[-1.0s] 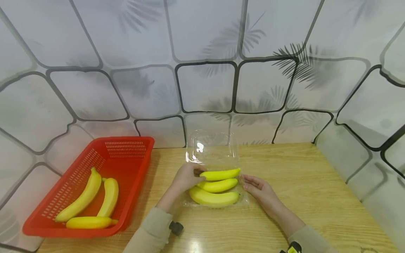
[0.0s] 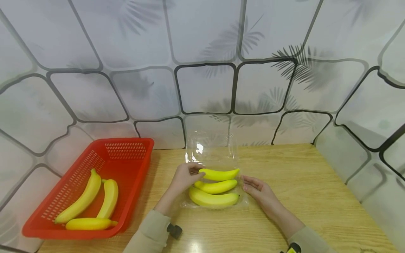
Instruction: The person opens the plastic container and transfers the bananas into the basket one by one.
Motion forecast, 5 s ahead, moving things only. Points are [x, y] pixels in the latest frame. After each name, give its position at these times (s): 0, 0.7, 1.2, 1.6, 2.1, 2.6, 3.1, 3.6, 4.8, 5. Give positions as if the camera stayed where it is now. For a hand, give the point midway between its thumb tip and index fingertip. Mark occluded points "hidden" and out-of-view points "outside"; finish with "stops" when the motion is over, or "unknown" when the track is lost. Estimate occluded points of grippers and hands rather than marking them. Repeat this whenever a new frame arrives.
slender yellow banana: [220, 176] [219, 176] [218, 176] [217, 173] [214, 171] [208, 169] [198, 166] [182, 161] [139, 161] [132, 163]
left hand: [205, 171] [204, 169] [202, 168] [200, 167] [197, 165] [188, 164] [177, 162] [161, 159] [117, 159] [110, 161]

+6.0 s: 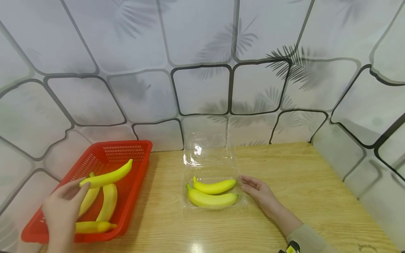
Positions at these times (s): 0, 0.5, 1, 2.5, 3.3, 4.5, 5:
slender yellow banana: [108, 179] [109, 185] [111, 190] [121, 206] stops
left hand: [85, 179] [86, 182] [91, 185] [94, 175] [122, 170] [150, 171] [159, 173]

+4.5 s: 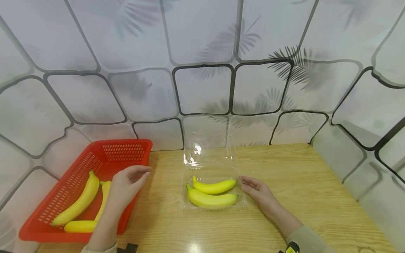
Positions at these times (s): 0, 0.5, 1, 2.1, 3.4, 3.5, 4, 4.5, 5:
left hand: [151, 171] [159, 173] [166, 175] [185, 180] [205, 179] [206, 179] [211, 180] [215, 181] [216, 185]

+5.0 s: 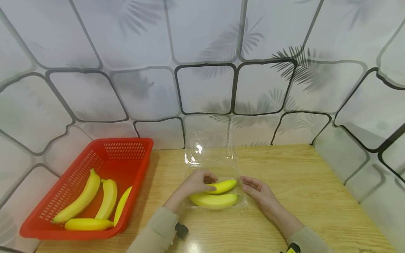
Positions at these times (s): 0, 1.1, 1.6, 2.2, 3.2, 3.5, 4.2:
curved yellow banana: [217, 188] [217, 188] [217, 187] [218, 184] [214, 178] [211, 175] [204, 171]
left hand: [217, 185] [217, 187] [217, 186] [218, 184] [214, 178] [211, 176] [203, 172]

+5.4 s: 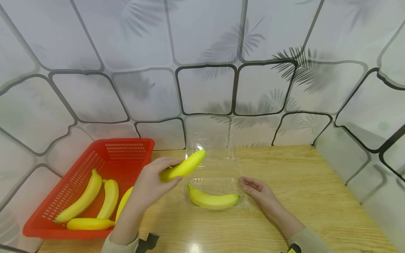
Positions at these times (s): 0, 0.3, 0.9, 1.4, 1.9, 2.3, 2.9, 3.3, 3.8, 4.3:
curved yellow banana: [182, 169] [170, 168] [145, 165] [128, 176] [120, 176] [120, 182] [120, 188] [121, 191] [121, 193] [115, 202]
left hand: [181, 170] [171, 169] [149, 170] [132, 175] [121, 178] [118, 183] [118, 188] [119, 191] stops

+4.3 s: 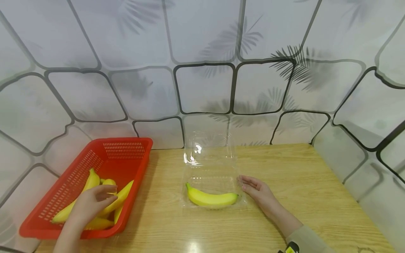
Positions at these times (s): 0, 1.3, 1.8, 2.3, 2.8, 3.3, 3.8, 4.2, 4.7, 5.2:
left hand: [118, 191] [128, 181] [141, 177] [155, 175] [166, 175] [176, 174] [187, 178] [192, 181] [200, 184] [207, 186]

